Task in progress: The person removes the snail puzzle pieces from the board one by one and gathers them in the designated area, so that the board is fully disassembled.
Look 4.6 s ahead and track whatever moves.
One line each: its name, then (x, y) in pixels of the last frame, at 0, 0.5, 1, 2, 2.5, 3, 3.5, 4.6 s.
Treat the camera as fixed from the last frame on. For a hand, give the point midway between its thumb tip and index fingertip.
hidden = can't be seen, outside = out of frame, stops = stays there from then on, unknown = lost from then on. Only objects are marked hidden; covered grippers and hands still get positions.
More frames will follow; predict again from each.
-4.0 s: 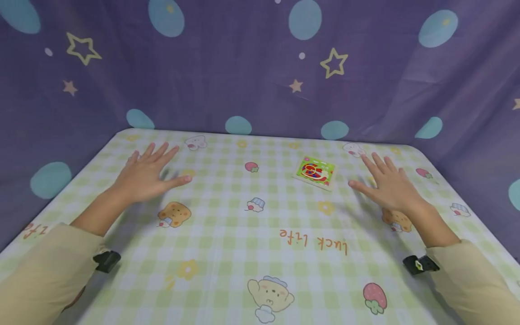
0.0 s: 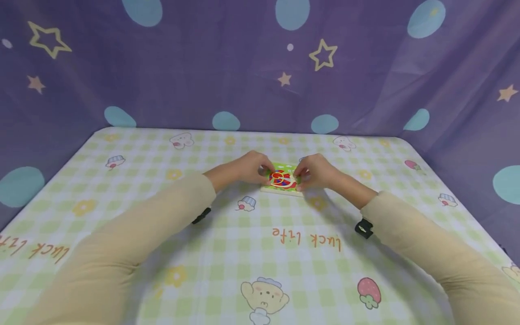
wooden snail puzzle board: (283, 180) (272, 185) (259, 195) (257, 207) stops
green puzzle piece with clouds and red tab: (284, 169) (273, 173) (259, 182) (257, 192) stops
green corner puzzle piece with cloud: (292, 170) (281, 174) (269, 182) (267, 193) (262, 193) hidden hidden (269, 191)
red and green snail puzzle piece: (275, 177) (265, 182) (251, 192) (248, 205) stops
left hand: (267, 178) (256, 184) (243, 195) (239, 209) (234, 201) (235, 195) (237, 191) (238, 191)
right hand: (291, 182) (280, 187) (267, 197) (264, 211) (257, 213) (249, 211) (251, 210) (253, 210)

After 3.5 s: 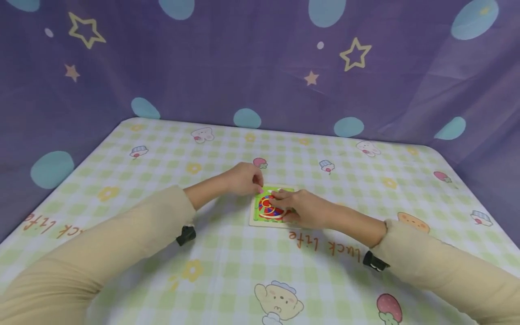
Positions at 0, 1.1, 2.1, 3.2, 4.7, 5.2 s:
green puzzle piece with pink flower: hidden hidden (262, 191) (260, 187) (189, 183) (190, 183)
left hand: (256, 190) (258, 190) (258, 191) (255, 185) (182, 179) (184, 179)

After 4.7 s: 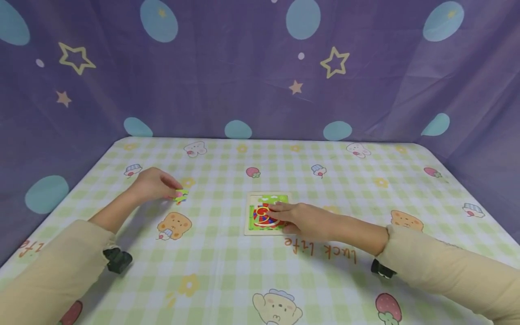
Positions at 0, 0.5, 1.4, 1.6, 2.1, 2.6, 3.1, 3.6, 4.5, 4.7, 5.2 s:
green puzzle piece with clouds and red tab: (269, 200) (269, 200) (269, 200) (269, 200) (269, 200) (269, 199) (270, 198) (270, 199) (269, 198) (264, 196) (234, 193)
left hand: (175, 192) (177, 192) (224, 180) (238, 185) (256, 201) (256, 197) (261, 198) (260, 196) (257, 197) (251, 193) (223, 190)

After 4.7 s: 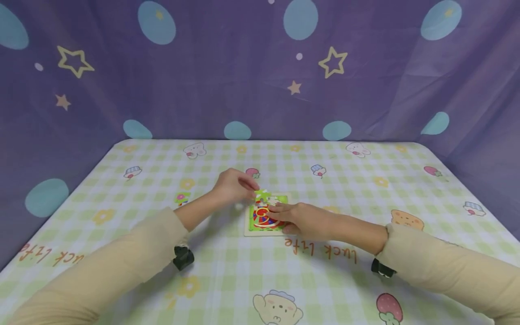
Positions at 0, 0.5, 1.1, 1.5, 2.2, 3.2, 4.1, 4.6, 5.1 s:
green puzzle piece with clouds and red tab: (263, 197) (233, 194) (209, 197) stops
left hand: (251, 194) (223, 191) (199, 194) (198, 195) (218, 186) (271, 205) (269, 204) (273, 199) (274, 196)

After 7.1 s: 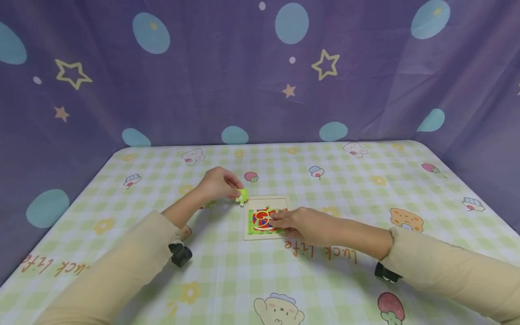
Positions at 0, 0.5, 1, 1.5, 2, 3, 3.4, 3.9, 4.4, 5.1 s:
green corner puzzle piece with cloud: (242, 197) (233, 200) (233, 201) hidden hidden hidden hidden hidden hidden (232, 202)
red and green snail puzzle piece: (258, 216) (258, 216) (258, 216) (258, 216) (260, 215) (259, 215) (258, 214) (247, 201) (235, 206) (206, 215)
left hand: (235, 192) (226, 197) (229, 195) (248, 212) (251, 216) (250, 216) (249, 215) (241, 201) (229, 206) (197, 214)

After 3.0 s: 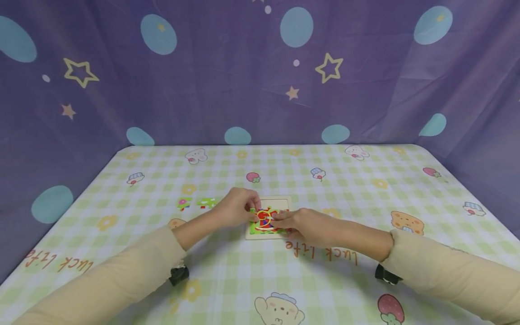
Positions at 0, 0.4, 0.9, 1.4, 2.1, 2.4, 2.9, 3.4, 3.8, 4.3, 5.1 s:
red and green snail puzzle piece: (262, 215) (261, 214) (250, 200) (238, 205) (209, 214) (192, 222) (180, 222) (181, 221) (181, 222) (177, 220) (177, 220)
left hand: (252, 216) (251, 215) (244, 201) (231, 206) (200, 213) (185, 217) (170, 219) (170, 218) (170, 218) (180, 198) (251, 205)

